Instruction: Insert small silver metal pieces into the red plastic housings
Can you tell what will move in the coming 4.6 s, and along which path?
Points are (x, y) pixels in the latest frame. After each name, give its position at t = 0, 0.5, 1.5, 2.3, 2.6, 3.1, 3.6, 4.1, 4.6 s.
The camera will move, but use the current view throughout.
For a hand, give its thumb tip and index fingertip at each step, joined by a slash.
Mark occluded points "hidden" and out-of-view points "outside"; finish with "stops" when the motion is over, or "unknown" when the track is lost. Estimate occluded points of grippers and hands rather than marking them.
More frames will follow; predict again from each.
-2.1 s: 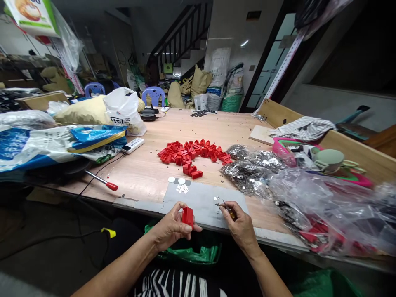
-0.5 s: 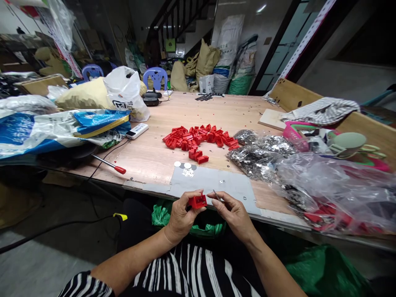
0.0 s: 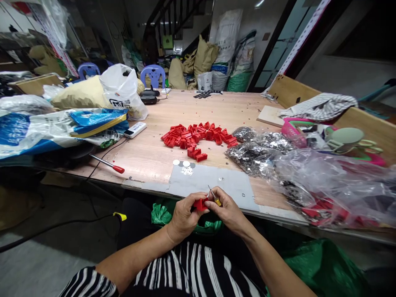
red plastic housing: (200, 205) (202, 211) (174, 186) (178, 189) (182, 190) (188, 189) (191, 191) stops
small yellow-handled screwdriver: (216, 199) (218, 204) (195, 170) (201, 175) (202, 174) (203, 178) (205, 183) (207, 187) (212, 184)
left hand: (208, 210)/(208, 199) (209, 219)/(208, 205) (180, 188)/(176, 180) (184, 193)/(180, 183) (188, 193)/(184, 183) (194, 193)/(190, 183) (198, 194)/(194, 184) (197, 196)/(199, 187) (198, 195)/(196, 186)
right hand: (206, 201)/(211, 202) (210, 208)/(213, 206) (192, 174)/(191, 174) (200, 177)/(199, 177) (202, 177)/(200, 177) (194, 179)/(196, 181) (197, 183)/(196, 184) (199, 187)/(198, 186) (203, 184)/(203, 183)

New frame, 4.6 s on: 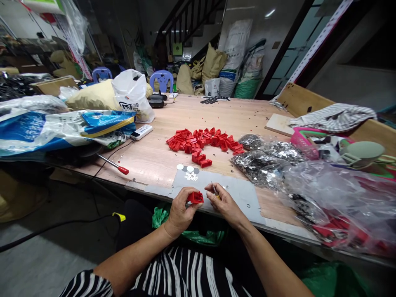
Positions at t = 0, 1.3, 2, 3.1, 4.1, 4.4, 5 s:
red plastic housing: (196, 198) (193, 196) (193, 197) (200, 206) hidden hidden hidden
red plastic housing: (206, 163) (206, 163) (206, 163) (206, 163) (205, 166) (191, 197) (195, 198)
small yellow-handled screwdriver: (216, 191) (210, 204) (205, 202) (213, 207) (205, 197) (203, 194) (231, 186)
left hand: (201, 202)/(199, 193) (195, 202)/(201, 193) (197, 203)/(201, 196) (197, 199)/(202, 201) (199, 219)/(202, 211) (196, 204)/(193, 185) (200, 203)/(196, 195)
right hand: (206, 191)/(206, 190) (207, 204)/(201, 203) (204, 203)/(199, 200) (212, 204)/(202, 201) (211, 165)/(207, 163) (198, 196)/(197, 198) (229, 187)/(226, 186)

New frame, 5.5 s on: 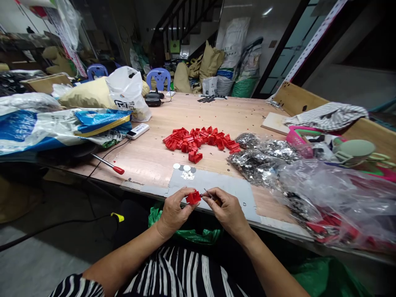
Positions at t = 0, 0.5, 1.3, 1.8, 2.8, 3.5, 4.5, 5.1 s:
red plastic housing: (193, 198) (194, 202) (198, 212) (197, 208) (173, 190) (179, 188) (193, 188) (195, 204)
small yellow-handled screwdriver: (214, 198) (213, 201) (215, 206) (213, 203) (195, 171) (201, 184) (212, 190) (210, 211)
left hand: (197, 202)/(196, 192) (197, 205)/(197, 194) (203, 215)/(205, 205) (203, 215)/(203, 202) (179, 194)/(176, 189) (182, 188)/(181, 177) (196, 188)/(194, 175) (197, 206)/(199, 192)
right hand: (205, 197)/(204, 198) (206, 199)/(202, 200) (205, 207)/(211, 207) (205, 207)/(208, 205) (194, 174)/(192, 173) (193, 185)/(193, 188) (206, 189)/(205, 192) (200, 212)/(198, 215)

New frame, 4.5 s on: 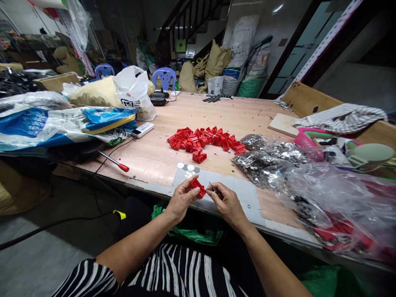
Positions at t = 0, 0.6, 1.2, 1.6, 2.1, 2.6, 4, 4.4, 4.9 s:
red plastic housing: (197, 188) (199, 204) (194, 194) (195, 195) (195, 195) (198, 202) hidden hidden hidden
small yellow-handled screwdriver: (217, 191) (214, 212) (214, 203) (211, 204) (204, 202) (214, 208) (228, 182) (199, 177) (197, 173)
left hand: (200, 188)/(198, 175) (201, 206)/(202, 192) (200, 202)/(198, 188) (199, 203)/(203, 190) (198, 202)/(202, 192) (196, 194)/(193, 198) (197, 225)/(198, 215) (195, 222)/(197, 215) (195, 216)/(198, 213)
right hand: (210, 190)/(209, 192) (203, 213)/(201, 215) (211, 204)/(204, 198) (207, 204)/(202, 202) (205, 202)/(202, 203) (210, 208)/(203, 194) (226, 185)/(226, 186) (197, 179)/(197, 181) (195, 176)/(194, 176)

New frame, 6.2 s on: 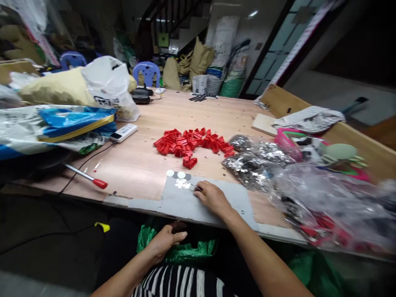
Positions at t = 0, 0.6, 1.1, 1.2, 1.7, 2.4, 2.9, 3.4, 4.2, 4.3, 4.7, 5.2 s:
small yellow-handled screwdriver: (198, 188) (225, 201) outside outside outside hidden hidden hidden hidden hidden hidden hidden
right hand: (196, 192)/(195, 192) (223, 204)/(220, 202) outside outside/(394, 229) outside/(391, 229) (269, 187)/(266, 186) (251, 179)/(249, 172) (250, 180)/(249, 173) (255, 182)/(258, 172) unknown

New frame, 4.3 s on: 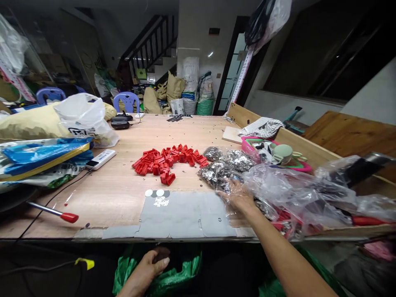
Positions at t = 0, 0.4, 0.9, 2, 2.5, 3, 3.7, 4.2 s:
handful of silver metal pieces: hidden hidden hidden (238, 199) (234, 198) (211, 198) (200, 197) (196, 203)
left hand: (169, 257)/(169, 252) (169, 256)/(169, 253) (168, 255)/(169, 252) (168, 256)/(169, 252) (224, 236)/(226, 216) (212, 193)/(213, 184) (200, 189)/(204, 186) (192, 195)/(196, 192)

